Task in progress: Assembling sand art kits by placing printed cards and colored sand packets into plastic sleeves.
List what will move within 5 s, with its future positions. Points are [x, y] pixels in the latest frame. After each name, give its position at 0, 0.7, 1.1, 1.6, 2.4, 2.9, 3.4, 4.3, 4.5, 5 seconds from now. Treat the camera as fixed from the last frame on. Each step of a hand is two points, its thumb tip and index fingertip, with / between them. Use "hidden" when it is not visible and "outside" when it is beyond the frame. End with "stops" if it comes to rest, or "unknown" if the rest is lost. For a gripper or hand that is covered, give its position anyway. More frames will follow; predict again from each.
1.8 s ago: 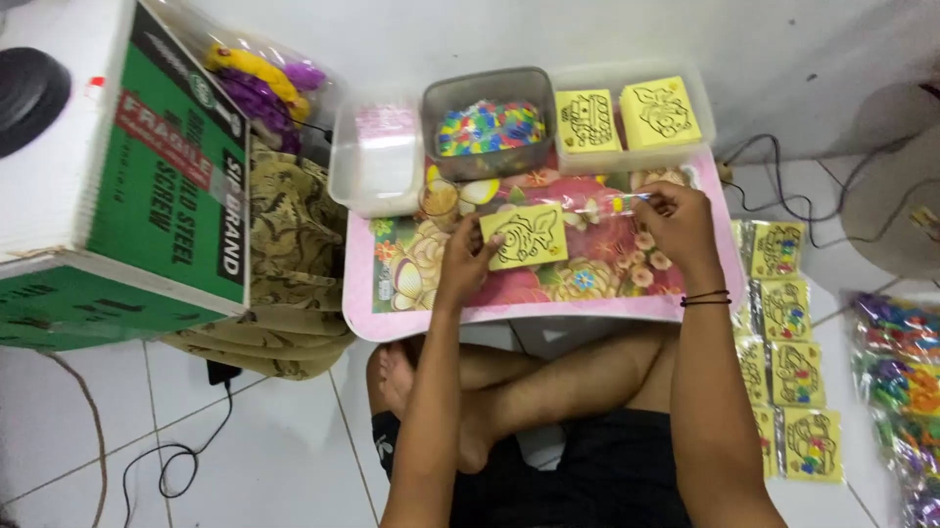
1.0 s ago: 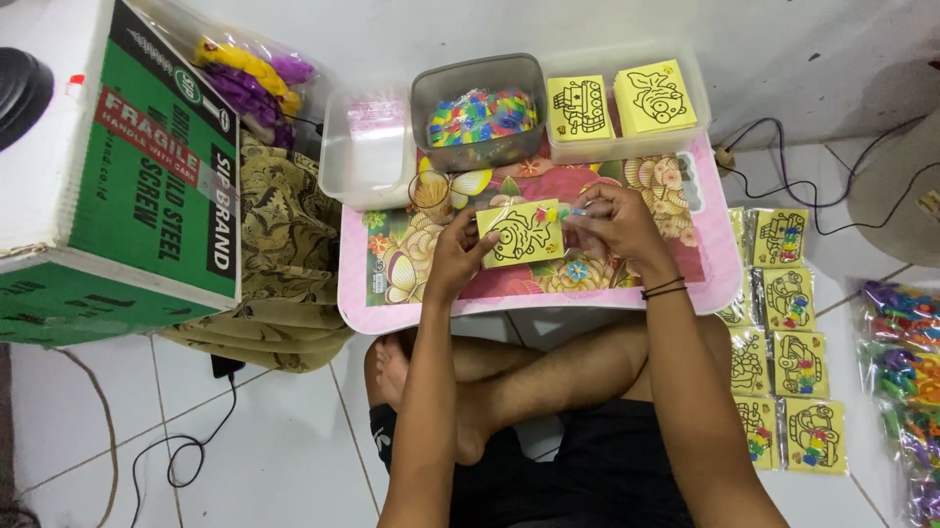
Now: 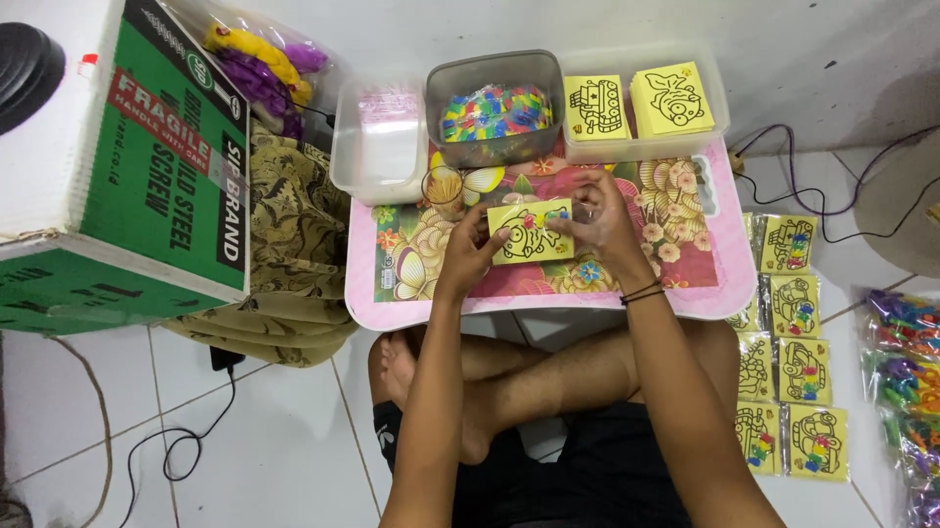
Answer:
strip of colored sand packets: [540, 220] [528, 226] [522, 223] [519, 221] [516, 207] hidden hidden [515, 212] stops
thin wooden stick: hidden hidden hidden hidden hidden hidden hidden [661, 188] [661, 214] [606, 226]
left hand: [506, 233]/[504, 210] [507, 230]/[503, 211] [506, 230]/[509, 218] [503, 228]/[510, 223] [496, 218]/[501, 211] [504, 219]/[509, 219] [505, 224]/[506, 240] [502, 220]/[507, 215] [497, 219]/[501, 213] [495, 219]/[500, 210]
right hand: [546, 223]/[576, 180] [548, 235]/[547, 225] [544, 232]/[546, 217] [543, 223]/[549, 218] [641, 154]/[631, 145] [475, 192]/[465, 186] [463, 201]/[453, 200] [648, 186]/[657, 179] [662, 216]/[667, 209] [627, 229]/[628, 222]

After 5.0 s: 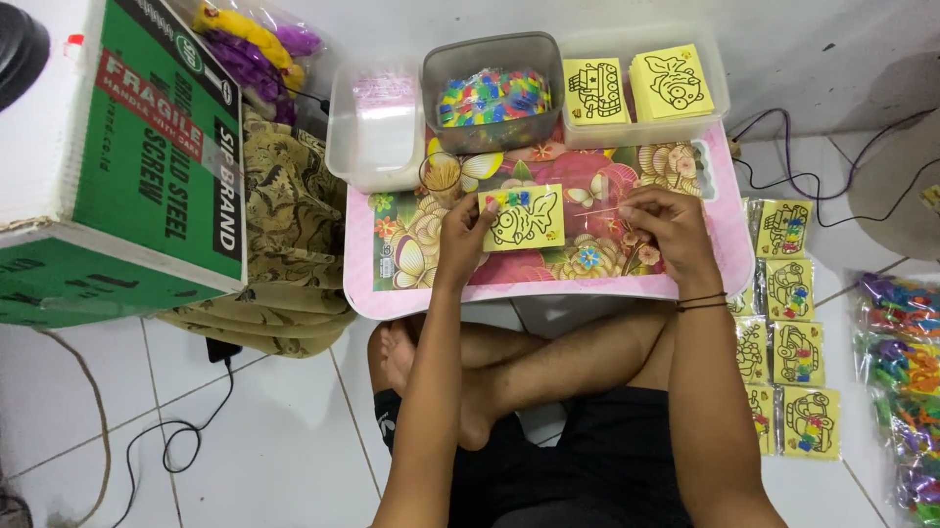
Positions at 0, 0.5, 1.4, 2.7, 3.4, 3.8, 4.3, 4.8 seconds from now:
yellow fish card in clear sleeve: [521, 217] [520, 214] [517, 209] [514, 205] [552, 243] [536, 219] stops
strip of colored sand packets: [510, 199] [506, 195] [501, 193] [499, 190] [532, 254] [523, 236] stops
thin wooden stick: [602, 211] [554, 210] hidden hidden hidden hidden hidden hidden
left hand: [492, 206]/[497, 196] [491, 201]/[497, 196] [487, 198]/[492, 192] [486, 197]/[491, 190] [523, 230]/[519, 198] [507, 211]/[483, 169] stops
right hand: [624, 214]/[625, 207] [561, 217]/[564, 203] [616, 176]/[566, 171] [560, 211]/[591, 165] [575, 194]/[612, 150] [570, 216]/[595, 153] [564, 210]/[587, 154] [563, 221]/[573, 163]

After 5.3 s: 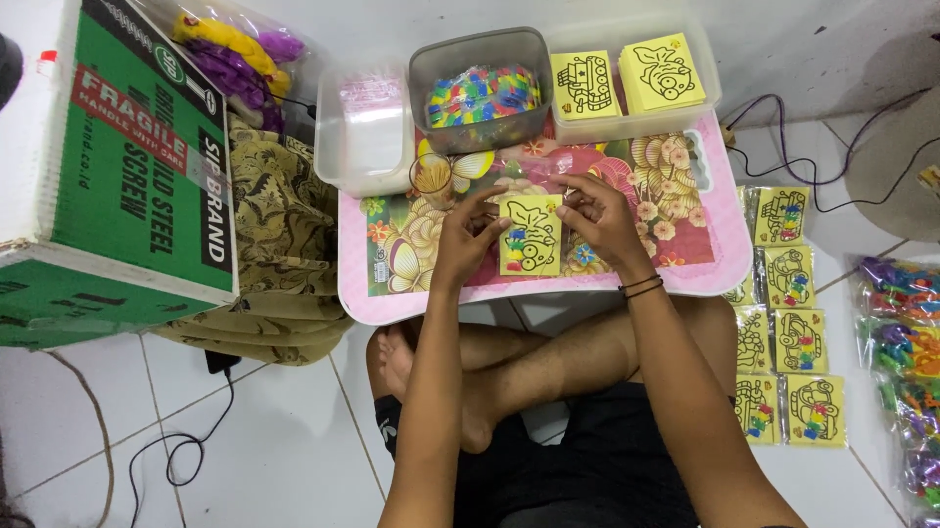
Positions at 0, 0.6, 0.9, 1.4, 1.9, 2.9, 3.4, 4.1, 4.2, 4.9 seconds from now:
yellow fish card in clear sleeve: [530, 235] [530, 233] [531, 235] [540, 237] [535, 237] [535, 241] [535, 238] [572, 216] [589, 215] [819, 295]
strip of colored sand packets: [515, 246] [516, 245] [521, 254] [527, 255] [519, 252] [519, 255] [520, 250] [554, 229] [572, 229] [792, 300]
left hand: [511, 224]/[503, 189] [511, 221]/[504, 186] [510, 222]/[503, 190] [508, 220]/[506, 203] [504, 214]/[501, 198] stops
right hand: [556, 211]/[553, 179] [559, 201]/[554, 180] [566, 198]/[565, 191] [569, 198]/[568, 189] [556, 206]/[558, 175] [564, 199]/[562, 205] [553, 209]/[561, 202] [593, 185]/[601, 181] [613, 185]/[619, 184] [867, 276]/[877, 291]

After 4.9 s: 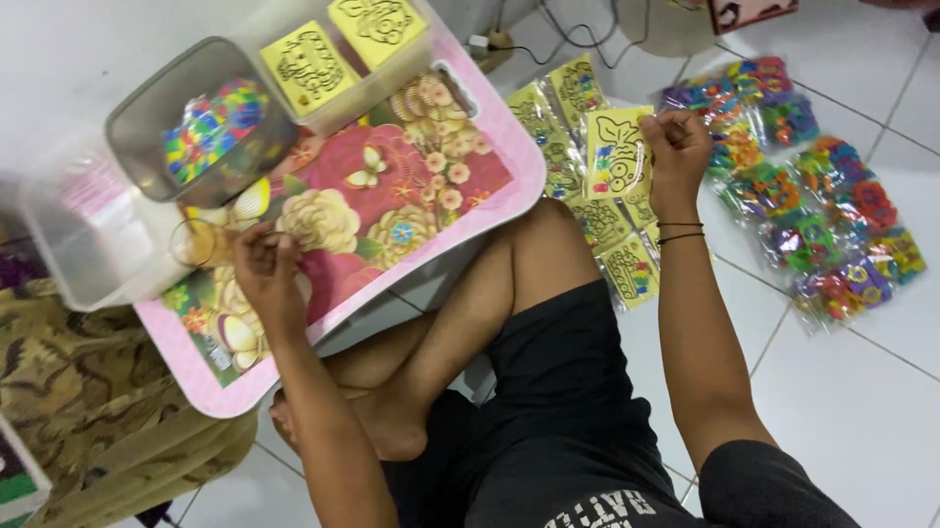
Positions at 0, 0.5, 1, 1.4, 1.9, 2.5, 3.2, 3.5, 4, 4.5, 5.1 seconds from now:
yellow fish card in clear sleeve: [618, 153] [658, 188] [641, 197] [633, 195] [635, 187] stops
strip of colored sand packets: [602, 167] [642, 199] hidden hidden hidden hidden hidden hidden hidden [592, 227] [592, 227]
empty clear plastic sleeve: hidden hidden hidden hidden hidden hidden hidden [118, 194] [61, 227] [306, 209] [316, 247]
left hand: [286, 236]/[269, 225] [285, 239]/[265, 230] [283, 240]/[267, 231] [283, 243]/[265, 234] [287, 238]/[270, 229] [290, 235]/[277, 220] [293, 246]/[290, 242] [303, 242]/[300, 238] [315, 235]/[302, 228] [304, 261]/[304, 219] [306, 252]/[315, 263]
right hand: [645, 114]/[660, 124] [684, 180]/[683, 159] [657, 187]/[657, 168] [627, 206]/[626, 191] [662, 174]/[650, 158] [475, 60]/[456, 37] [106, 228]/[112, 240] [145, 224]/[135, 228] [67, 227]/[76, 223] [315, 188]/[316, 182] [346, 189]/[335, 209]

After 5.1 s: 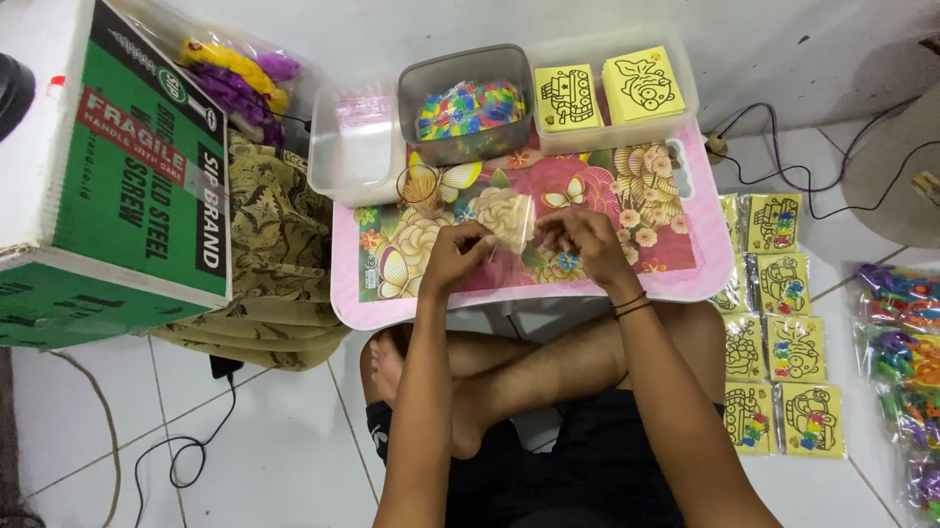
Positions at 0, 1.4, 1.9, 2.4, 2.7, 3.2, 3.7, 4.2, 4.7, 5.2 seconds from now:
empty clear plastic sleeve: [507, 242] [507, 256] [502, 259] [507, 261] [506, 270] [512, 257] [512, 246] [515, 238] [505, 220] [505, 222]
left hand: [495, 241]/[495, 253] [504, 235]/[510, 237] [502, 237]/[496, 237] [507, 240]/[503, 243] [507, 239]/[503, 243] [503, 231]/[504, 244] [504, 243]/[498, 249] [498, 234]/[490, 240] stops
right hand: [563, 211]/[538, 222] [535, 234]/[549, 187] [535, 235]/[535, 203] [530, 240]/[531, 210] [532, 237]/[534, 216] [531, 233]/[538, 230] [542, 215]/[548, 228] [564, 199]/[568, 181] [630, 126]/[630, 139] [627, 114]/[664, 100]

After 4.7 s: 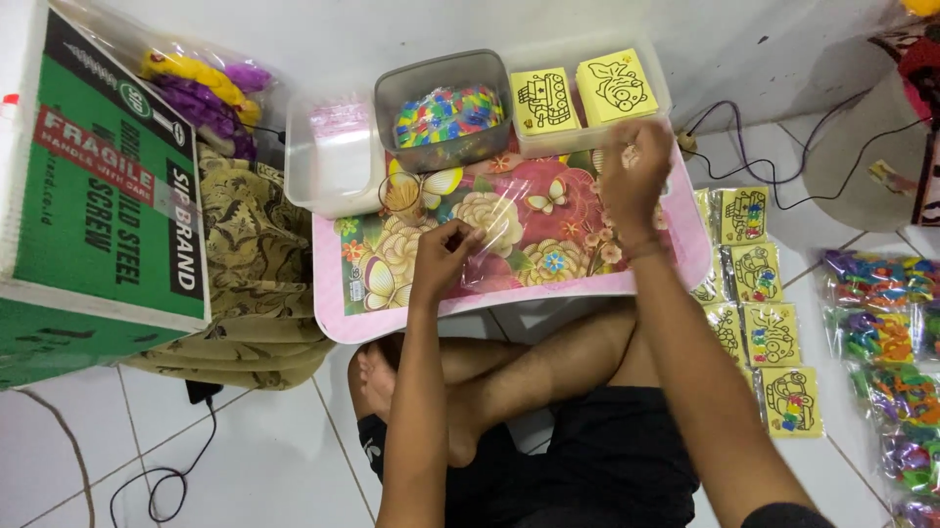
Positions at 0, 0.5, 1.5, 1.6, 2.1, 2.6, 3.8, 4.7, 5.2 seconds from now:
empty clear plastic sleeve: [495, 224] [494, 226] [491, 220] [491, 220] [491, 237] [486, 246] [484, 265] stops
yellow fish card: [617, 85] [607, 87] [609, 91] [595, 112] [543, 155] [535, 175] [512, 217] [560, 150] [547, 183]
right hand: [614, 126]/[615, 139] [606, 114]/[641, 98] [646, 62]/[637, 58] [629, 92]/[620, 84] [560, 167]/[580, 131] [556, 181]/[572, 139] [539, 202]/[537, 181] [588, 176]/[592, 143] [572, 170]/[576, 168]

